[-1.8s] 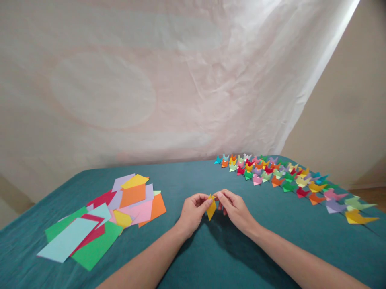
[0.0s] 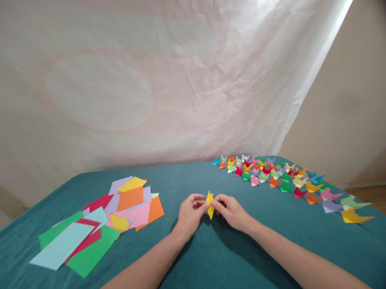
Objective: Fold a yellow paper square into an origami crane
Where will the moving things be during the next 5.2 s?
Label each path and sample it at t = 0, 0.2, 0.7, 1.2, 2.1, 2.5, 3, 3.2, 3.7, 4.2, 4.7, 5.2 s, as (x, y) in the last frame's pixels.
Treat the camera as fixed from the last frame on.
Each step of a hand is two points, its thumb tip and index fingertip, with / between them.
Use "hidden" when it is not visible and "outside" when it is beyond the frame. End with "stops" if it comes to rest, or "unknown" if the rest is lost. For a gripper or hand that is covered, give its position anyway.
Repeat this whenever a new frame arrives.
yellow partly folded origami crane: (210, 205) (209, 205) (210, 205) (211, 205) (212, 202) (213, 202) (213, 212) stops
left hand: (210, 205)/(205, 199) (209, 202)/(206, 199) (209, 203)/(206, 198) (210, 203)/(206, 197) (215, 216)/(220, 212) (217, 213)/(218, 215) (209, 217)/(213, 214) (209, 217)/(213, 215) (210, 216)/(211, 216) (211, 212)/(212, 214) (211, 210)/(210, 212) (211, 213)/(212, 208)
right hand: (212, 202)/(214, 209) (212, 203)/(214, 208) (210, 207)/(213, 199) (214, 202)/(216, 197) (216, 199)/(218, 198) (216, 199)/(218, 198) (216, 208)/(214, 207) (218, 209)/(216, 211) (218, 218)/(215, 219) (218, 212)/(216, 216) (217, 209)/(218, 213) (217, 210)/(218, 213)

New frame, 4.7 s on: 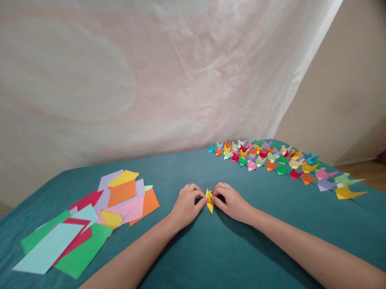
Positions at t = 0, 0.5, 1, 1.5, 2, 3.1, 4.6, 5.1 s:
left hand: (207, 199)/(206, 201) (207, 202)/(208, 197) (209, 209)/(210, 207) (209, 208)/(210, 205) (209, 207)/(212, 206) (212, 215)/(211, 206) (209, 212)/(205, 210) (208, 211)/(207, 209)
right hand: (213, 198)/(215, 201) (213, 198)/(215, 201) (213, 198)/(215, 200) (213, 198)/(215, 200) (213, 198)/(215, 200) (217, 207)/(211, 205) (214, 203)/(209, 198) (221, 209)/(207, 203)

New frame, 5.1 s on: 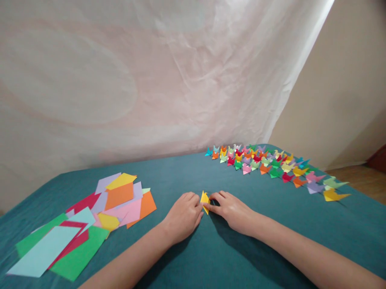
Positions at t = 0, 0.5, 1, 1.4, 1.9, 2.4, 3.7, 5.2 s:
left hand: (203, 213)/(203, 211) (203, 213)/(202, 212) (202, 210)/(201, 212) (199, 205)/(204, 206) (201, 207)/(197, 201) (202, 205)/(193, 194) (199, 201)/(202, 201) (203, 203)/(203, 207)
right hand: (216, 211)/(203, 205) (226, 221)/(204, 217) (220, 201)/(212, 200) (207, 199)/(211, 199) (208, 201)/(208, 202) (204, 200)/(207, 192) (208, 203)/(204, 203) (208, 203)/(209, 209)

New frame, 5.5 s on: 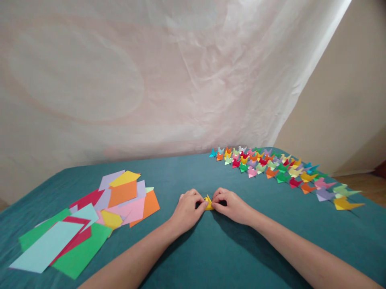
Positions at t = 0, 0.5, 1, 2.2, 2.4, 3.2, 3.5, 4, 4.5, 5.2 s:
left hand: (207, 202)/(206, 208) (206, 204)/(206, 199) (208, 212)/(214, 209) (207, 215)/(213, 208) (207, 216)/(212, 208) (205, 215)/(210, 209) (206, 215)/(208, 212) (206, 215)/(210, 213) (203, 206)/(204, 202) (201, 207)/(210, 203)
right hand: (213, 204)/(215, 211) (214, 204)/(215, 207) (214, 203)/(215, 207) (219, 212)/(211, 212) (217, 213)/(211, 212) (219, 214)/(212, 212) (220, 214)/(212, 212) (223, 205)/(213, 211) (216, 199)/(212, 202) (213, 212)/(212, 210)

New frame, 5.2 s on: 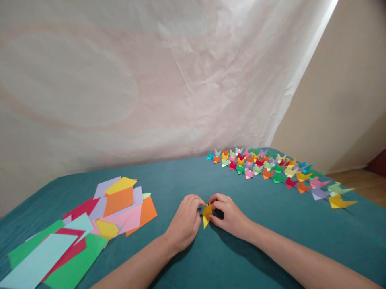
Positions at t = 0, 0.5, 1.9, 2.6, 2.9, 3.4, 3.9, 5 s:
left hand: (198, 213)/(207, 209) (201, 217)/(205, 202) (203, 216)/(207, 216) (207, 216)/(206, 219) (209, 214)/(208, 218) (210, 214)/(208, 217) (210, 213)/(208, 216) (208, 211)/(208, 214)
right hand: (211, 217)/(210, 215) (208, 224)/(208, 214) (208, 216)/(206, 212) (209, 214)/(208, 216) (210, 212)/(209, 215) (211, 211)/(211, 215) stops

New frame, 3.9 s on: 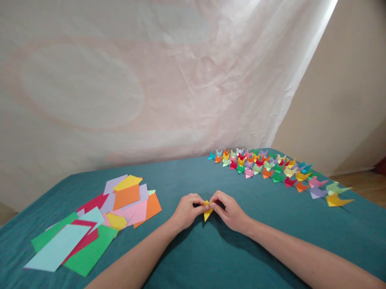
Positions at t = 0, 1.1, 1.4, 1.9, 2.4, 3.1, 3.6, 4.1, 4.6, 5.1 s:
left hand: (210, 208)/(209, 210) (208, 205)/(209, 208) (207, 204)/(206, 207) (206, 204)/(207, 207) (206, 203)/(205, 206) (205, 202)/(206, 204) (207, 205)/(208, 206) (207, 202)/(208, 204) stops

